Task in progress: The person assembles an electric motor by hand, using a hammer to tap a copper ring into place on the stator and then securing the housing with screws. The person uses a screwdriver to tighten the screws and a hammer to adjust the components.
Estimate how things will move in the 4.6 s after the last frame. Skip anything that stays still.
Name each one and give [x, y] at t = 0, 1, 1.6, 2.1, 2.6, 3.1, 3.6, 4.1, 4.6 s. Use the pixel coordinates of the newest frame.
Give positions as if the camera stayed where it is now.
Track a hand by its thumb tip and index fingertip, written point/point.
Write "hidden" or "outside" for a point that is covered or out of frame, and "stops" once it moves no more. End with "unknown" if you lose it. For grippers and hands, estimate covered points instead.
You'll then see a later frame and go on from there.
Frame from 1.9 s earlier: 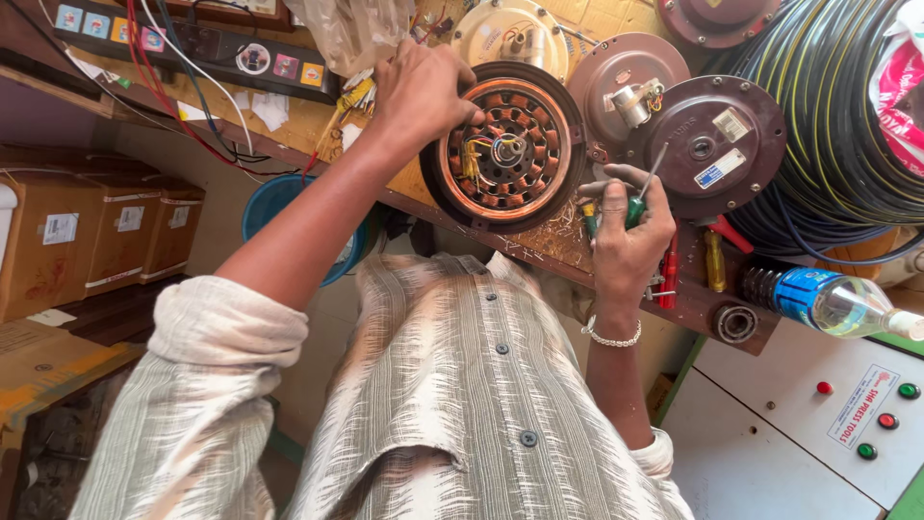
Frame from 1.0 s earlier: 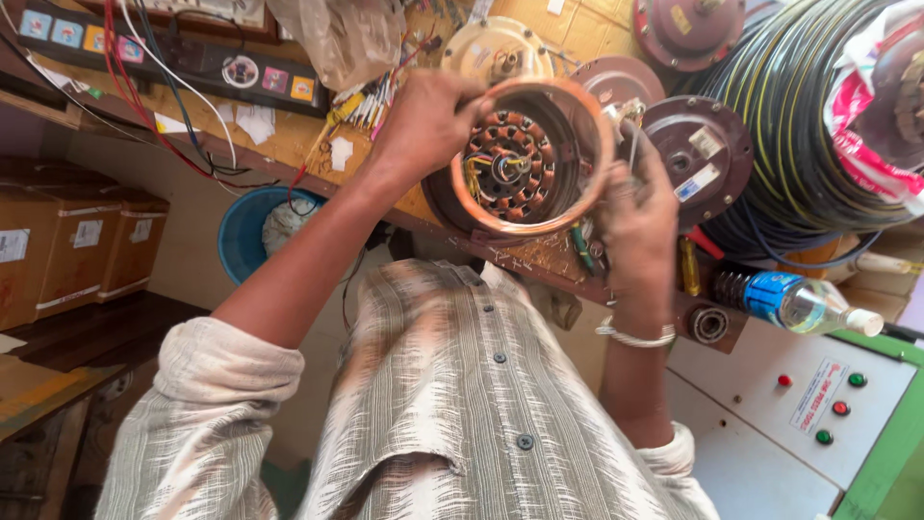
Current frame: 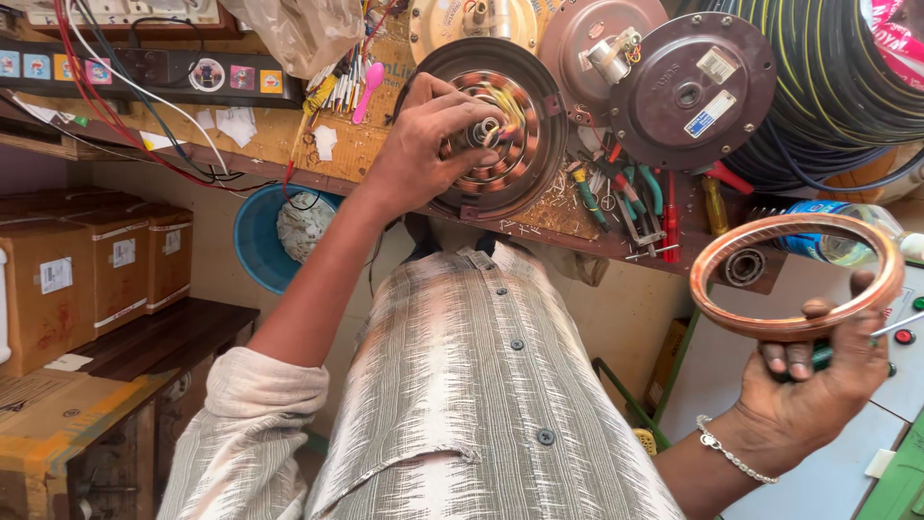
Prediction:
round maroon motor housing with copper-wound stator: [484, 130] [463, 135] [489, 124] [489, 124] [489, 124] [489, 124] [489, 124] [489, 124] [431, 129]
copper ring: [797, 274] [625, 222] [586, 214] [582, 207] [606, 179] [591, 103] [588, 73] [581, 89] [566, 59]
green-handled screwdriver: [837, 352] [652, 272] [559, 254] [568, 255] [638, 249] [633, 138] [642, 81] [646, 108] [536, 143]
left hand: [490, 159]/[495, 119] [471, 153]/[472, 121] [403, 169]/[412, 168] [415, 152]/[421, 151] [388, 144]/[389, 133] [402, 175]/[410, 172] [419, 151]/[422, 144] [484, 80]/[491, 75] [366, 141]/[339, 110]
right hand: [881, 319]/[864, 288] [616, 264]/[619, 244] [562, 264]/[557, 237] [567, 258]/[562, 236] [603, 243]/[612, 222] [611, 126]/[610, 103] [630, 81]/[651, 53] [633, 87]/[636, 72] [509, 149]/[509, 132]

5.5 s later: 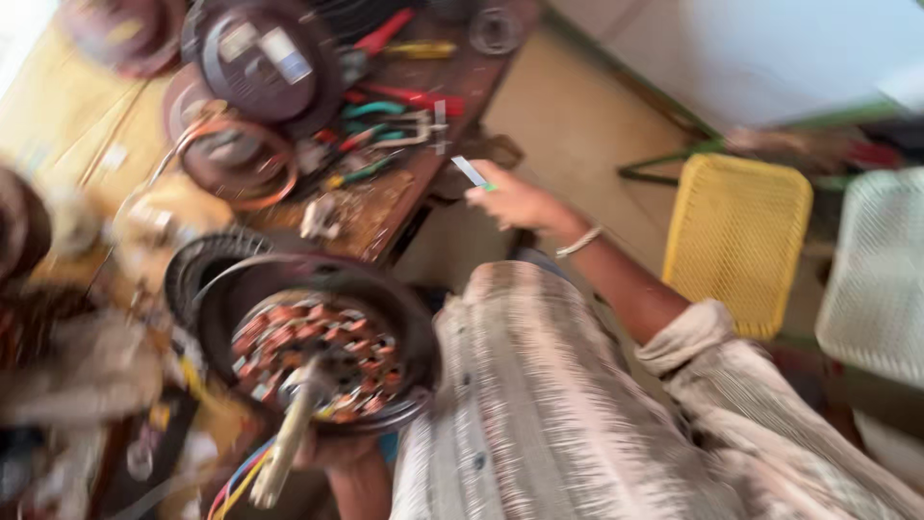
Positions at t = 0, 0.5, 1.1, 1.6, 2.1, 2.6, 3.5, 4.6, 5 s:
round maroon motor housing with copper-wound stator: [315, 347] [316, 346] [353, 279] [417, 206] [401, 190] [379, 185] [364, 186] [364, 187] [370, 195]
green-handled screwdriver: [479, 179] [387, 106] hidden hidden hidden hidden hidden hidden hidden
blue-headed hammer with wooden handle: hidden hidden [541, 143] [483, 176] [496, 247] [490, 216] [447, 159] [432, 160] [432, 187]
left hand: [314, 410]/[327, 375] [305, 420]/[317, 385] [319, 324]/[322, 300] [394, 239]/[388, 223] [386, 227]/[364, 206] [367, 213]/[330, 211] [354, 208]/[316, 208] [353, 208]/[314, 211] [361, 213]/[323, 210]
right hand: [464, 198]/[458, 170] [385, 107]/[372, 76] [529, 186]/[531, 189] [474, 197]/[490, 175] [487, 257]/[490, 256] [478, 228]/[527, 200] [438, 178]/[465, 136] [436, 179]/[468, 132] [432, 203]/[463, 158]

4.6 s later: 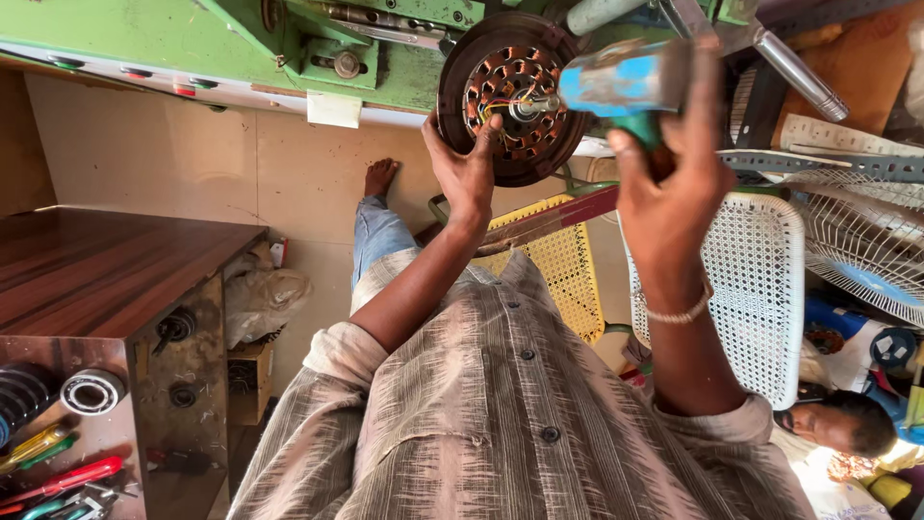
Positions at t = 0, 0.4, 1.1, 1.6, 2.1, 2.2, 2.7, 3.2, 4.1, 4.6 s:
round maroon motor housing with copper-wound stator: [515, 98] [519, 114] [680, 253] [656, 306] [364, 313] [362, 328] [321, 340] [255, 316] outside [92, 392]
blue-headed hammer with wooden handle: [632, 98] [613, 149] outside [766, 246] [518, 137] [450, 144] [449, 144] [329, 286] hidden hidden
left hand: [496, 119]/[450, 108] [504, 130]/[459, 110] [584, 216]/[605, 179] [556, 218]/[594, 189] [343, 332]/[345, 330] [353, 353]/[350, 342] [338, 362]/[334, 341] [278, 315]/[281, 299] outside [94, 368]/[109, 346]
right hand: [628, 129]/[729, 62] [605, 167]/[693, 115] [887, 319]/outside outside [529, 157]/[549, 66] [473, 154]/[470, 63] [478, 152]/[439, 68] [314, 220]/[307, 205] [92, 320]/[95, 244] [87, 267]/[87, 225]

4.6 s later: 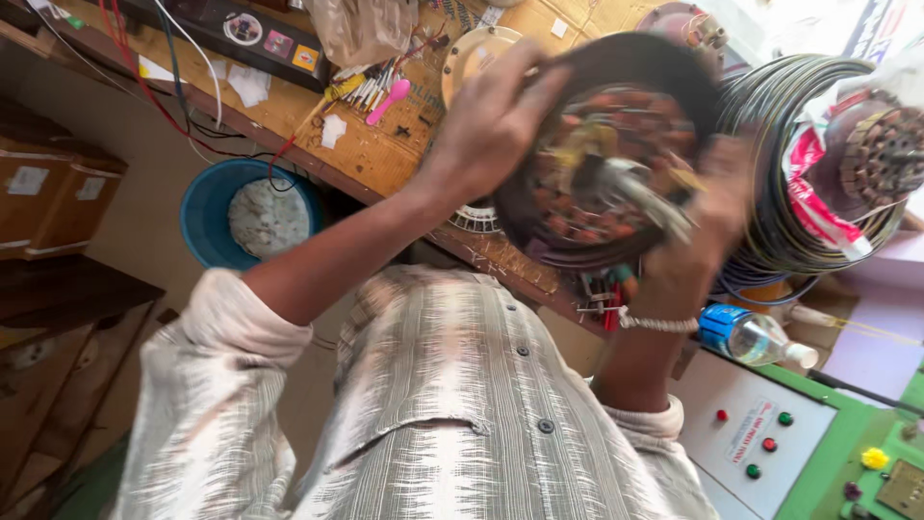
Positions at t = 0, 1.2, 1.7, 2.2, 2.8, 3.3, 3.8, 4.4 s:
round maroon motor housing with copper-wound stator: [609, 152] [497, 168] [486, 163] [483, 159] [478, 153] stops
copper ring: [582, 143] [582, 143] [582, 143] [582, 143] [582, 143] [582, 143] [559, 148] [715, 153]
left hand: [554, 80]/[552, 82] [528, 199]/[499, 158] [492, 175]/[503, 145] [489, 169]/[506, 138] [512, 151]/[516, 138] [485, 138]/[479, 137] [543, 122]/[542, 115] [525, 242]/[523, 157]
right hand: [687, 149]/[680, 119] [526, 138]/[517, 127] [533, 163]/[537, 156] [544, 145]/[545, 144] [601, 182]/[589, 188] [613, 205]/[610, 200] [587, 156]/[626, 112] [798, 143]/[806, 134]

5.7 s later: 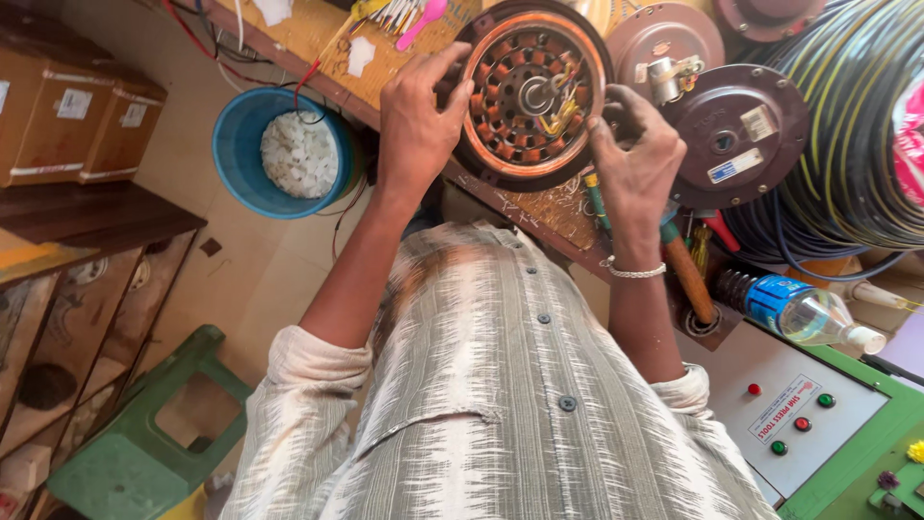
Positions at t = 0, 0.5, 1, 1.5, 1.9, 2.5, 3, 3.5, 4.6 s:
round maroon motor housing with copper-wound stator: [531, 95] [528, 94] [529, 100] [526, 118] [517, 123] [545, 129] [532, 128] [533, 108] [512, 111]
blue-headed hammer with wooden handle: [674, 250] [674, 250] [663, 238] [667, 241] [715, 163] [696, 265] [584, 260] [738, 164] [575, 7]
left hand: [470, 84]/[463, 47] [468, 93]/[456, 59] [450, 98]/[442, 64] [529, 14]/[540, 20] [560, 68]/[581, 57] [511, 101]/[509, 46] [485, 133]/[467, 65] [469, 100]/[466, 68] [462, 93]/[455, 63]
right hand: [590, 117]/[611, 85] [633, 115]/[638, 87] [662, 237]/[690, 210] [662, 244]/[712, 201] [689, 185]/[813, 145] [689, 274]/[810, 258] [591, 266]/[604, 220] [705, 195]/[829, 173] [605, 33]/outside

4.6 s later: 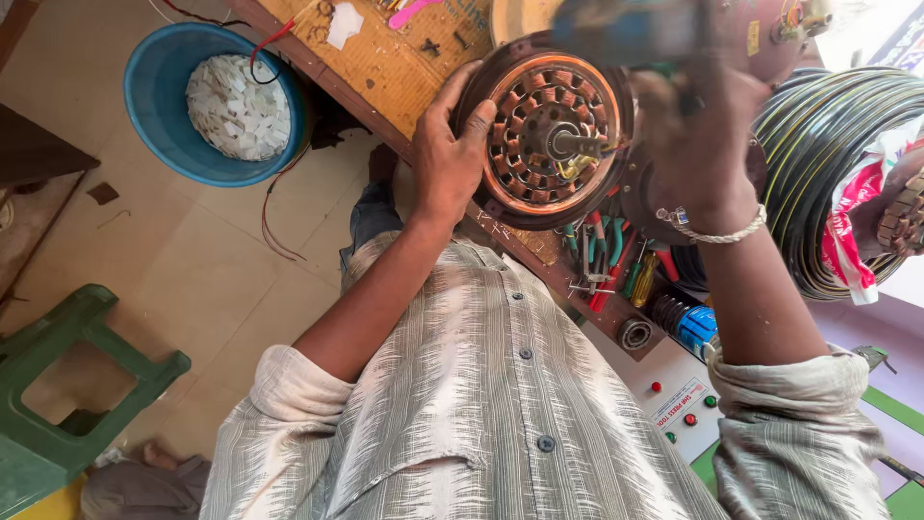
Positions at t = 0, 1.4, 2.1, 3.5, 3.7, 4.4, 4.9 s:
round maroon motor housing with copper-wound stator: [546, 133] [548, 123] [540, 116] [558, 137] [570, 137] [558, 142] [555, 130]
blue-headed hammer with wooden handle: [642, 43] [691, 190] [661, 237] [677, 197] [658, 239] [626, 296] [582, 248]
left hand: [493, 101]/[485, 63] [487, 117]/[468, 55] [484, 122]/[464, 35] [532, 109]/[495, 39] [557, 160]/[587, 89] [582, 164]/[570, 126] [511, 213]/[537, 108]
right hand: [656, 71]/[718, 14] [674, 212]/[757, 189] [659, 239]/[736, 215] [674, 203]/[762, 171] [657, 240]/[731, 211] [636, 288]/[689, 267] [576, 252]/[629, 221]

